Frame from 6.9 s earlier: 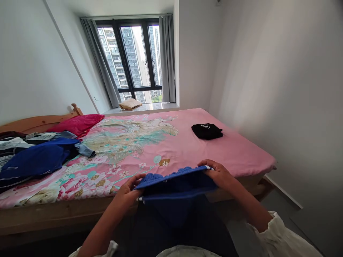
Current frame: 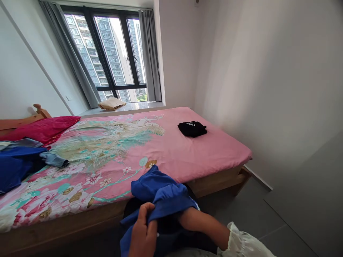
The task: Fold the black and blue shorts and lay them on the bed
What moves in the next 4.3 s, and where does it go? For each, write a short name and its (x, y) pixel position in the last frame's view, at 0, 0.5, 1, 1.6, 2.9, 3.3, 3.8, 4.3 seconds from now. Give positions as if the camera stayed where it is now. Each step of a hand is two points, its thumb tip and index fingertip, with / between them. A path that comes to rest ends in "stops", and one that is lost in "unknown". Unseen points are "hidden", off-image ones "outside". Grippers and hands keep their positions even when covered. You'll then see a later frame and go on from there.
blue shorts with white stripes: (160, 200) (156, 214) (155, 215) (163, 211) (144, 196) (154, 201) (152, 216) (161, 220)
left hand: (154, 218)/(155, 208) (130, 245)/(135, 236) outside/(131, 240) (73, 191)/(85, 170) (33, 174)/(56, 172) (116, 164)/(115, 175) (149, 189)/(150, 193) (149, 204)/(149, 199)

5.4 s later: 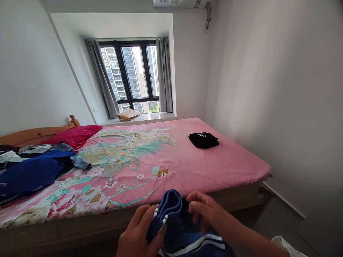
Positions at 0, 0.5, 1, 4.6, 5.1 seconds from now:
blue shorts with white stripes: (180, 230) (167, 233) (192, 193) (212, 177) (160, 142)
right hand: (191, 205)/(186, 204) (186, 205)/(188, 217) (199, 158)/(200, 157) unknown

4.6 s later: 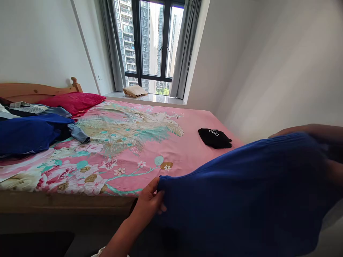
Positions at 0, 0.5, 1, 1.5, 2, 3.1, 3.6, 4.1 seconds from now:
blue shorts with white stripes: (247, 200) (176, 133) (175, 170) (175, 171) (179, 169) (161, 167) (163, 167) (168, 169)
left hand: (168, 192)/(166, 180) (145, 148)/(149, 147) (146, 181)/(150, 178) (155, 152)/(152, 152) (156, 143)/(156, 143) (178, 188)/(177, 180) (169, 157)/(174, 156) (177, 153)/(176, 147)

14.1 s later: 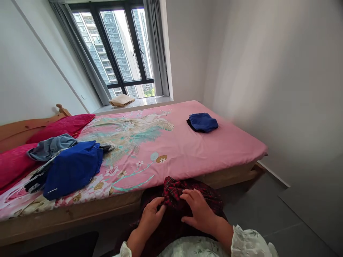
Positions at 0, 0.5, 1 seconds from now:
red and black plaid garment: (177, 207) (179, 225) (176, 219)
left hand: (166, 206)/(168, 201) (165, 204)/(158, 209) (129, 236)/(117, 246)
right hand: (186, 213)/(182, 198) (193, 197)/(203, 199) (208, 193)/(216, 187)

